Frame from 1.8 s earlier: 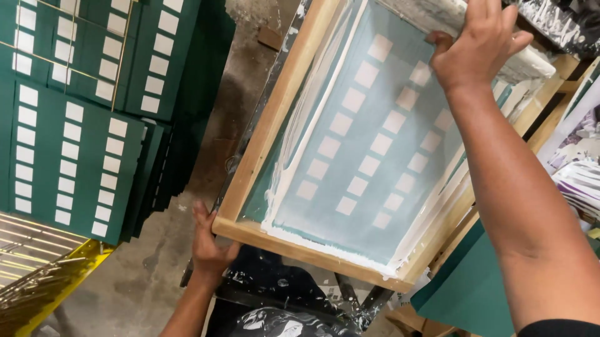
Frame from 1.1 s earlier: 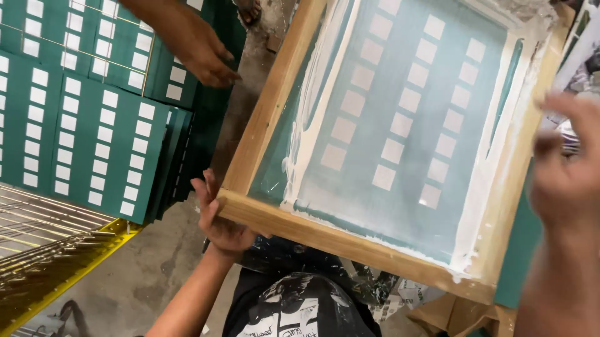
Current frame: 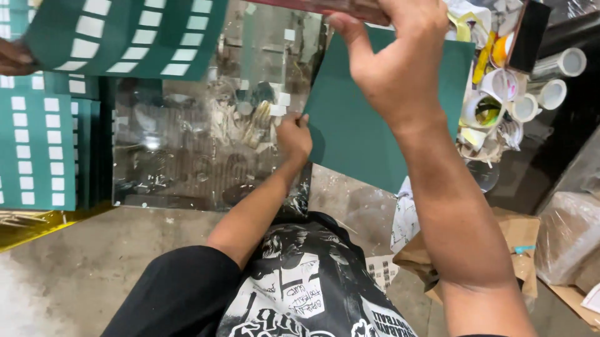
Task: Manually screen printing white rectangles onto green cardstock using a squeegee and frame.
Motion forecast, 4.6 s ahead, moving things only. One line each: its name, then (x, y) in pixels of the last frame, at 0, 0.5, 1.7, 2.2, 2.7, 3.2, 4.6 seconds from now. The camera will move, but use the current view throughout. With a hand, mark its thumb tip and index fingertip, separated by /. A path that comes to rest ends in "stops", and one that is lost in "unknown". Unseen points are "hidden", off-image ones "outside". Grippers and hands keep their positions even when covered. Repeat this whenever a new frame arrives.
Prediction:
wooden screen printing frame: (333, 6) (234, 3) outside outside outside outside outside
green cardstock sheet: (375, 117) (198, 83) hidden hidden hidden hidden hidden
left hand: (303, 116)/(297, 114) (137, 61)/(99, 54) outside/(11, 30) (131, 93)/(87, 70) (131, 90)/(91, 71) (138, 95)/(98, 79) (149, 98)/(101, 83)
right hand: (330, 18)/(347, 4) (336, 16)/outside (269, 76)/(271, 54) outside outside outside (215, 32)/(212, 5)

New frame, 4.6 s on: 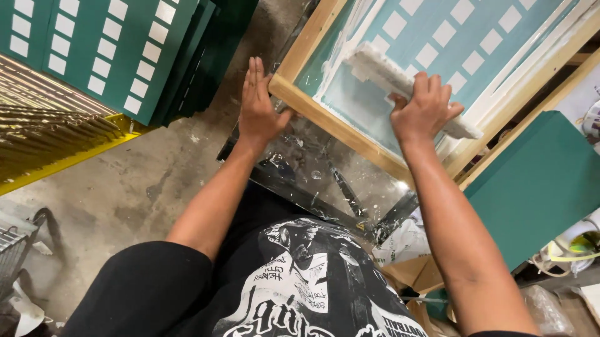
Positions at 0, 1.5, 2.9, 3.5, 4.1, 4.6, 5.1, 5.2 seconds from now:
wooden screen printing frame: (441, 51) outside (587, 92) (414, 9) (432, 24) (433, 56) outside outside
ink-covered squeegee: (412, 92) outside stops
green cardstock sheet: (534, 187) (534, 187) (400, 56) (292, 36) (320, 41) (357, 68) hidden hidden
left hand: (297, 109)/(269, 73) (289, 70)/outside (316, 26)/(310, 23) (368, 95)/(391, 75) (375, 109)/(395, 78) (352, 91)/(350, 15) (262, 52)/outside (268, 50)/outside
right hand: (396, 96)/(417, 80) (532, 186)/(554, 178) outside outside outside (531, 192)/(567, 190) (421, 175)/(429, 170) (433, 143)/(442, 139)

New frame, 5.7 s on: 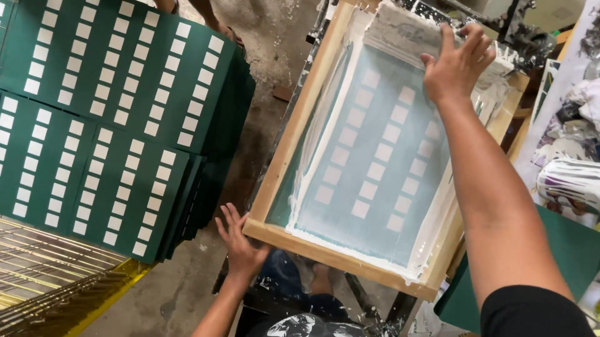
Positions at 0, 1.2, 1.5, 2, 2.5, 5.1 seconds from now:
wooden screen printing frame: (384, 150) (384, 150) (384, 150) (393, 153) (393, 129) hidden
ink-covered squeegee: (436, 42) (362, 230) (350, 245) (382, 180) (434, 47) hidden
green cardstock sheet: (553, 253) (553, 253) (553, 253) (553, 253) (553, 253) (336, 196)
left hand: (275, 237)/(241, 210) (274, 228)/(239, 205) (279, 229)/(241, 206) (275, 224)/(244, 205) (278, 223)/(250, 205) (299, 147)/(273, 135)
right hand: (426, 59)/(446, 28) (365, 223)/(363, 211) (343, 238)/(351, 221) (371, 177)/(385, 164) (421, 61)/(434, 34) unknown

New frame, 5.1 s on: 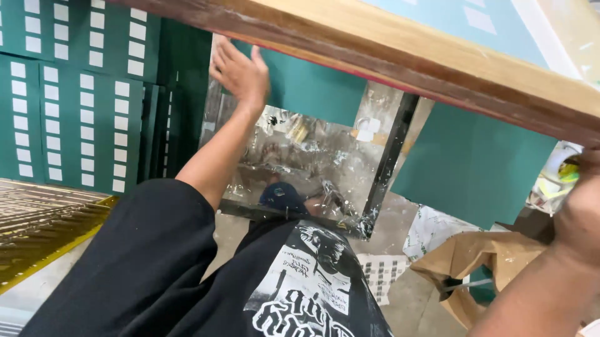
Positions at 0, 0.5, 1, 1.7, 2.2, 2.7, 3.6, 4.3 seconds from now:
wooden screen printing frame: hidden hidden (400, 66) (289, 61) (320, 44) (339, 36) (343, 38) (362, 41)
ink-covered squeegee: hidden hidden hidden hidden hidden outside (349, 25) (328, 117)
green cardstock sheet: (305, 89) (288, 89) (274, 88) hidden hidden hidden hidden hidden
left hand: (255, 46)/(224, 36) (344, 114)/(356, 86) (344, 132)/(354, 85) (178, 124)/(96, 90) (234, 139)/(182, 110) (247, 133)/(199, 112) (244, 136)/(203, 113) (263, 135)/(213, 115)

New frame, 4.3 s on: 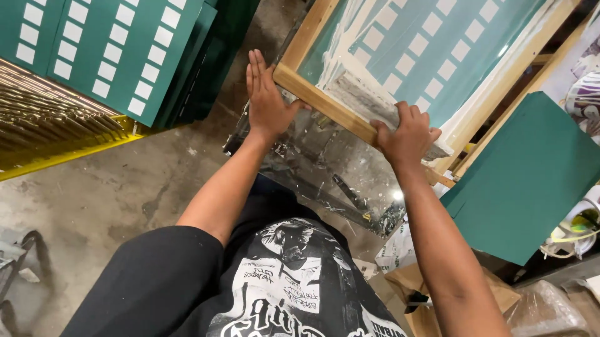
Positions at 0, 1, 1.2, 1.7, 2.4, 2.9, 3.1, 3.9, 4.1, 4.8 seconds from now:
wooden screen printing frame: (427, 47) (427, 47) (427, 44) (431, 40) (531, 68) (553, 69) (548, 65) (403, 42) (408, 47) (481, 63)
ink-covered squeegee: (389, 112) outside outside outside hidden hidden hidden hidden hidden hidden
green cardstock sheet: (525, 178) (525, 178) (525, 178) (525, 178) (460, 177) (452, 176) (428, 134) (298, 55) (309, 51) (345, 36)
left hand: (311, 104)/(269, 61) (311, 98)/(282, 66) (314, 92)/(285, 60) (333, 83)/(283, 13) (450, 173)/(422, 127) (412, 160)/(405, 146) (378, 102)/(372, 90) (400, 67)/(409, 44) (405, 54)/(418, 61) (406, 109)/(432, 36)
right hand: (374, 124)/(394, 109) outside outside outside outside outside outside outside outside outside

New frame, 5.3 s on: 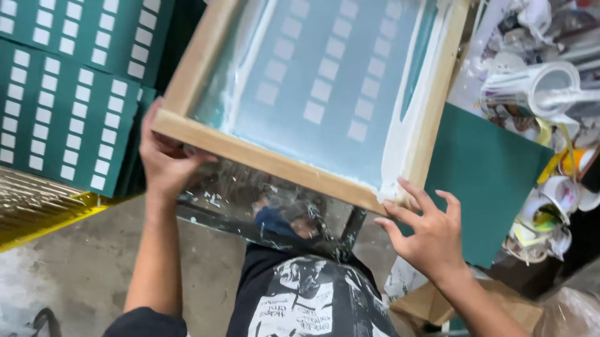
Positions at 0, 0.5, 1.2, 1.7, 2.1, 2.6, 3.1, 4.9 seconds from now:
wooden screen printing frame: (323, 75) (340, 46) (337, 49) (341, 76) (344, 82) (363, 66) (368, 51) hidden
ink-covered squeegee: hidden outside outside (333, 144) (322, 155) (355, 59) outside hidden
green cardstock sheet: (483, 178) (483, 178) (483, 178) (483, 178) (483, 178) (483, 178) (483, 178) (440, 208)
left hand: (216, 158)/(161, 103) (240, 163)/(207, 133) (242, 164)/(206, 139) (249, 164)/(208, 140) (257, 159)/(212, 132) (248, 154)/(213, 132) (248, 152)/(213, 130) (387, 195)/(379, 184)
right hand: (384, 217)/(390, 200) outside outside (345, 153)/(338, 135) (323, 164)/(332, 144) (359, 76)/(368, 54) outside unknown

